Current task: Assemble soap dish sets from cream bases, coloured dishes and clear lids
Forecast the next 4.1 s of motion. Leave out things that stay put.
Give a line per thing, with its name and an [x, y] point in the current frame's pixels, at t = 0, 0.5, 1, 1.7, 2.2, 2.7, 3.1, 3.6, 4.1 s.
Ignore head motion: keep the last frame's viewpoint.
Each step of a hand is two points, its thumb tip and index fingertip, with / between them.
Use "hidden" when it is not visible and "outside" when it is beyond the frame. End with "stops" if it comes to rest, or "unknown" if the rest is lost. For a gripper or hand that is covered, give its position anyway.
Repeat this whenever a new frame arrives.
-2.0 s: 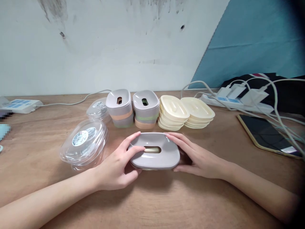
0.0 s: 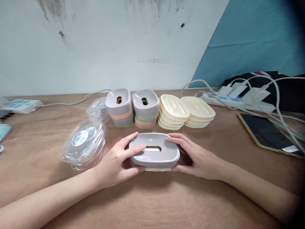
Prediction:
clear lid with sticker: [83, 139] [83, 139] [83, 139] [83, 139] [83, 139] [83, 139] [84, 139] [129, 136] [133, 138]
left hand: [139, 166]/[146, 148] [139, 167]/[147, 148] [138, 166]/[145, 148] [138, 166]/[145, 143] [139, 166]/[144, 143] [99, 136]/[88, 116] [99, 132]/[82, 112] [134, 160]/[117, 112] [137, 160]/[123, 124]

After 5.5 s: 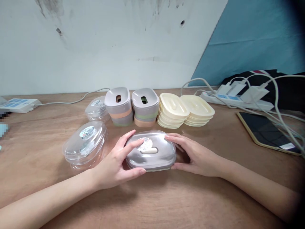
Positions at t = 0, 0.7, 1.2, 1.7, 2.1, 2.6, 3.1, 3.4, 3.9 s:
lilac slotted soap dish: [151, 153] [151, 153] [153, 153] [153, 152] [152, 153] [172, 163] [242, 141] [228, 124] [224, 117]
cream soap dish base: [151, 154] [150, 154] [152, 154] [153, 153] [152, 154] [172, 162] hidden hidden hidden
clear lid with sticker: [150, 149] [151, 149] [152, 150] [153, 150] [153, 149] [172, 157] [243, 134] [229, 118] [225, 111]
left hand: [142, 169]/[145, 141] [144, 169]/[146, 141] [145, 173]/[148, 143] [147, 172]/[149, 144] [145, 172]/[148, 144] [144, 170]/[139, 132] [143, 171]/[144, 141] [143, 173]/[145, 142] [145, 174]/[149, 147]
right hand: [171, 165]/[162, 138] [172, 167]/[164, 138] [173, 163]/[165, 139] [174, 163]/[167, 140] [173, 167]/[167, 141] [189, 178]/[179, 157] [233, 144]/[248, 128] [220, 129]/[236, 115] [215, 123]/[235, 104]

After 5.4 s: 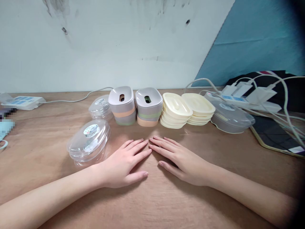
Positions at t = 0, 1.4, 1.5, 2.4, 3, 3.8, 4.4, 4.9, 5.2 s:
cream soap dish base: [198, 104] [198, 103] [198, 104] [153, 150] [153, 152] stops
left hand: [147, 174]/[153, 150] [145, 173]/[155, 154] [145, 173]/[155, 154] [141, 154]/[126, 120] [143, 167]/[143, 134] [143, 167]/[145, 137] stops
right hand: [159, 163]/[148, 145] [199, 113]/[197, 108] [199, 114]/[198, 111] [180, 158]/[171, 160] [172, 169]/[161, 137] [174, 107]/[175, 85] [157, 110]/[154, 106] [150, 112]/[150, 105] [149, 113]/[147, 106]

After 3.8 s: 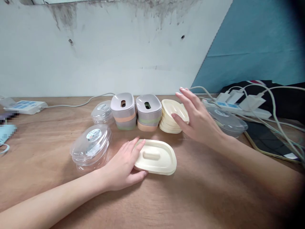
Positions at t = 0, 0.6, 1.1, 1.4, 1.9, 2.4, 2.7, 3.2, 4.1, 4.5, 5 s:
cream soap dish base: [154, 156] [154, 157] [153, 156] [154, 157] [154, 157] [154, 157] [154, 157] [151, 159] [149, 161] [150, 161] [155, 158]
lilac slotted soap dish: [148, 106] [148, 106] [148, 106] [147, 105] [151, 100] [149, 102] [152, 98] [162, 147] [160, 154] [159, 154] [157, 156]
left hand: [144, 172]/[146, 141] [144, 172]/[145, 142] [144, 172]/[145, 142] [144, 172]/[145, 142] [145, 172]/[146, 142] [144, 173]/[145, 142] [145, 174]/[144, 140] [144, 172]/[139, 131] [146, 175]/[143, 135] [145, 174]/[147, 142] [145, 174]/[142, 157]
right hand: [172, 113]/[173, 94] [157, 116]/[154, 112] [151, 118]/[150, 111] [149, 119]/[147, 111] [149, 115]/[151, 105] [147, 118]/[150, 108] [152, 117]/[153, 106] [171, 169]/[166, 151] [175, 180]/[161, 152] [173, 186]/[160, 152] [171, 177]/[158, 147]

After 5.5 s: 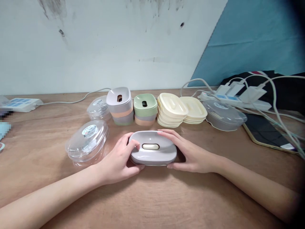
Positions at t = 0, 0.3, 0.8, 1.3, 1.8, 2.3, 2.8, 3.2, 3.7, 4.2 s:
clear lid with sticker: [87, 137] [87, 137] [88, 138] [88, 136] [88, 135] [85, 129] [132, 132] [132, 133] [151, 146] [151, 145]
left hand: [140, 165]/[141, 153] [133, 145]/[130, 137] [108, 137]/[93, 122] [105, 135]/[92, 123] [103, 127]/[91, 123] [100, 127]/[88, 120] [138, 152]/[125, 118] [138, 152]/[126, 121] [143, 168]/[148, 141] [147, 166]/[150, 139]
right hand: [168, 165]/[156, 134] [169, 166]/[157, 134] [168, 165]/[157, 133] [169, 166]/[156, 134] [168, 165]/[156, 134] [169, 165]/[157, 134] [169, 165]/[159, 131] [169, 165]/[158, 132] [168, 164]/[164, 123] [168, 164]/[166, 121]

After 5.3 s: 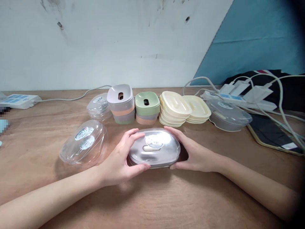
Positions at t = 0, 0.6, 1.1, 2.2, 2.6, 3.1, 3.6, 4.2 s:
cream soap dish base: [153, 151] [156, 153] [263, 96] [230, 109] [235, 108] stops
lilac slotted soap dish: [154, 149] [157, 153] [268, 97] [234, 110] [239, 110] stops
clear lid with sticker: [154, 146] [157, 149] [279, 83] [238, 101] [241, 101] stops
left hand: [147, 166]/[146, 135] [147, 171]/[152, 141] [141, 175]/[147, 137] [142, 176]/[149, 139] [147, 178]/[153, 149] [146, 181]/[153, 148] unknown
right hand: [170, 167]/[163, 126] [171, 172]/[163, 134] [244, 120]/[295, 78] [216, 116]/[254, 99] [194, 141]/[199, 118] [165, 168]/[150, 147] [164, 168]/[150, 148] [194, 123]/[197, 110]

